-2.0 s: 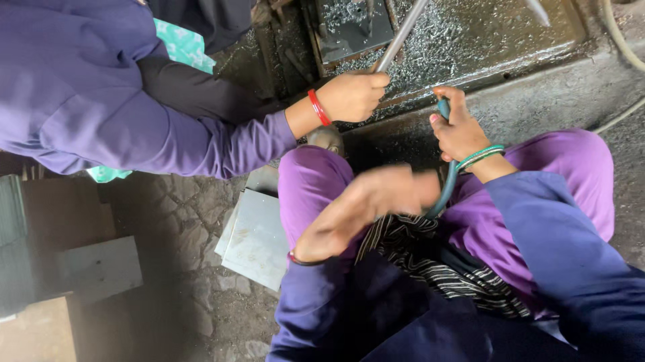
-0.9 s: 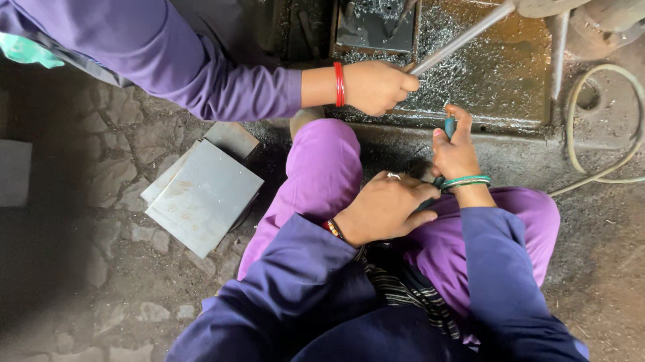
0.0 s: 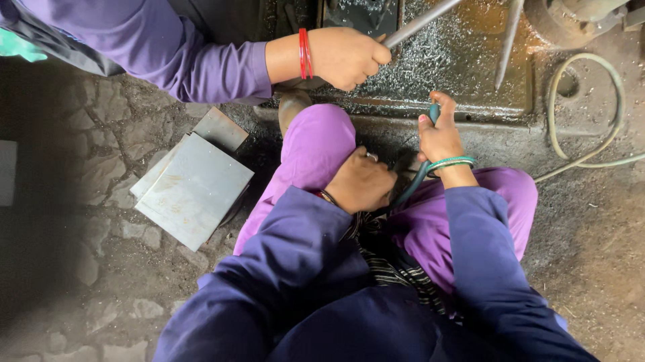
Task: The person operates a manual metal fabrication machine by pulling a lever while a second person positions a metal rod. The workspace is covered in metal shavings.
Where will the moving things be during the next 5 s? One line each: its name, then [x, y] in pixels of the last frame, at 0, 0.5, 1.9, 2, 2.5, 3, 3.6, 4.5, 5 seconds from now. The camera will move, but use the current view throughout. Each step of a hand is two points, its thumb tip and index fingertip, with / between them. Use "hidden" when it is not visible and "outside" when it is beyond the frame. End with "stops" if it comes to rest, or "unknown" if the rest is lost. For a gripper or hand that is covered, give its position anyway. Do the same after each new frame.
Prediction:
teal rubber hose: [422, 173] [401, 163] [423, 192] [428, 189] [448, 200] [452, 184] [449, 189] [442, 189] [431, 187]
left hand: [389, 203]/[387, 180] [388, 223]/[382, 197] [385, 203]/[378, 178] [382, 185]/[370, 162] [383, 87]/[390, 63] [369, 73]/[379, 66] [367, 77]/[374, 66] [368, 83]/[368, 72] [372, 83]/[373, 76]
right hand: [421, 119]/[434, 96] [398, 111]/[415, 100] [417, 123]/[429, 98] [420, 123]/[431, 96] [436, 137]/[445, 106] [433, 145]/[438, 113] [431, 145]/[435, 114] [438, 131]/[446, 107] [425, 130]/[435, 106]

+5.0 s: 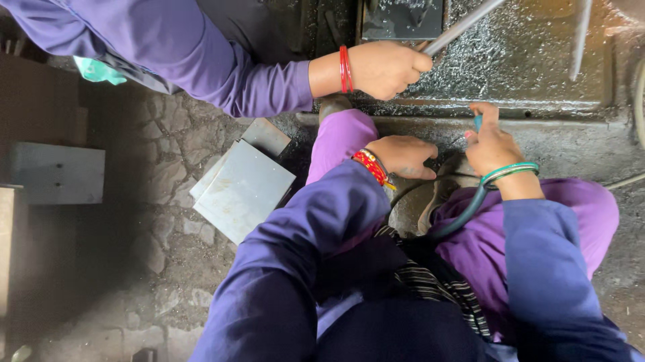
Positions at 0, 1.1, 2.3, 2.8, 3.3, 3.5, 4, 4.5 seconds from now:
teal rubber hose: [478, 198] [489, 188] [488, 189] [491, 186] [495, 189] [494, 188] [493, 195] [482, 198]
left hand: [406, 91]/[407, 84] [442, 95]/[443, 79] [434, 155]/[429, 141] [434, 155]/[428, 139] [463, 183]/[462, 170] [412, 158]/[411, 148] [407, 113]/[404, 112] [428, 90]/[422, 97]
right hand: [469, 136]/[480, 108] [480, 123]/[492, 94] [479, 126]/[492, 98] [485, 125]/[496, 98] [486, 127]/[498, 101] [489, 126]/[500, 101] [485, 133]/[497, 106] [471, 137]/[481, 111]

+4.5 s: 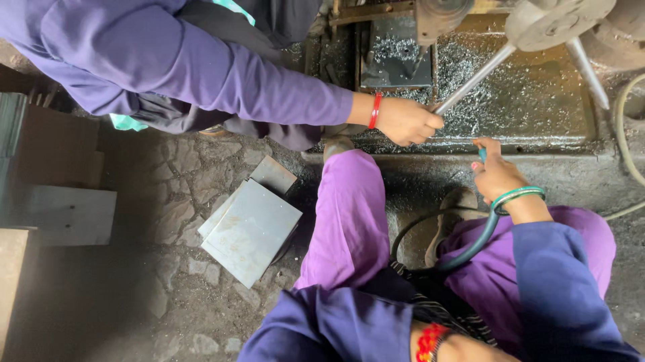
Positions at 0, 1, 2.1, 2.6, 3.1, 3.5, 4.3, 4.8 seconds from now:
teal rubber hose: [491, 223] [490, 206] [488, 215] [483, 149] [479, 149] [481, 149] [476, 148] [474, 147]
left hand: [430, 125]/[425, 131] [459, 131]/[467, 108] [481, 189]/[486, 178] [526, 217]/[522, 209] [528, 212]/[523, 206] [526, 211]/[522, 205] [517, 202]/[517, 193] [518, 203]/[516, 194]

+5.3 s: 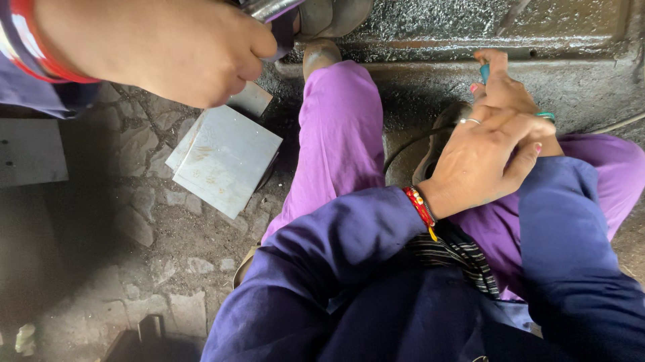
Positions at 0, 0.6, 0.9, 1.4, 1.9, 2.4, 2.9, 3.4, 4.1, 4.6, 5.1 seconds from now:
teal rubber hose: [485, 74] [464, 121] [472, 115] [467, 115] [460, 127] [451, 140] [450, 137] [433, 122] [424, 129] [421, 124] [422, 124]
long steel machine lever: [270, 8] [270, 8] [270, 8] [270, 8] [270, 8] [270, 8] [270, 8] [270, 8] [270, 8] outside outside
left hand: [536, 145]/[539, 127] [489, 122]/[476, 90] [492, 120]/[475, 92] [491, 119]/[476, 93] [488, 125]/[479, 96] [340, 52]/[373, 44] [391, 56]/[393, 50] [431, 150]/[411, 156] outside outside outside
right hand: [477, 95]/[486, 58] [457, 73]/[476, 40] [457, 68]/[478, 39] [454, 72]/[474, 45] [472, 60]/[466, 58] [440, 83]/[463, 57] [442, 74]/[464, 51] [440, 57]/[443, 65] [430, 61]/[431, 65] stops

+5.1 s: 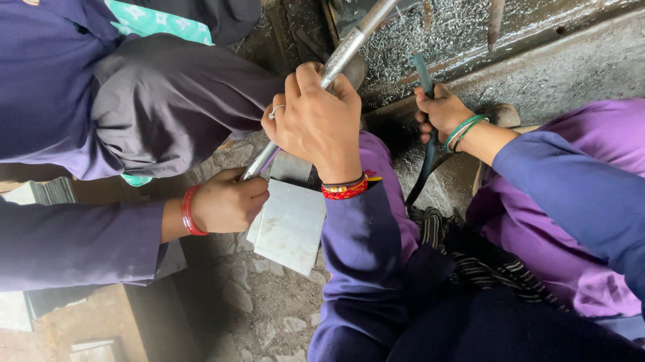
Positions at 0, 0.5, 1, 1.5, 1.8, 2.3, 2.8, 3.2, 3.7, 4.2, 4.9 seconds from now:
teal rubber hose: [429, 153] [432, 152] [439, 137] [436, 128] [437, 127] [436, 134] [439, 137] stops
long steel machine lever: [331, 70] [343, 64] [345, 60] [347, 58] [353, 45] [354, 46] [355, 50] [361, 44] [358, 41] [360, 42] [354, 47]

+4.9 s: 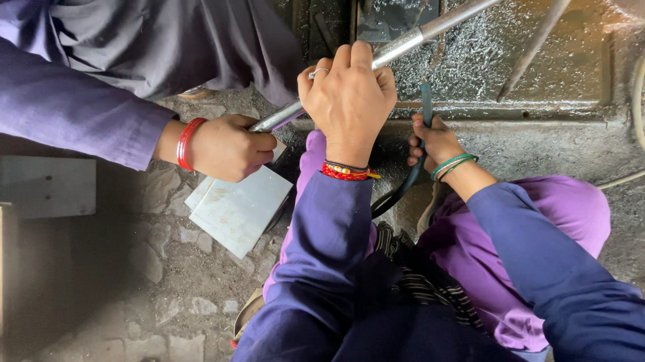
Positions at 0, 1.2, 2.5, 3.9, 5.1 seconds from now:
long steel machine lever: [388, 52] [376, 61] [358, 73] [340, 88] [338, 94]

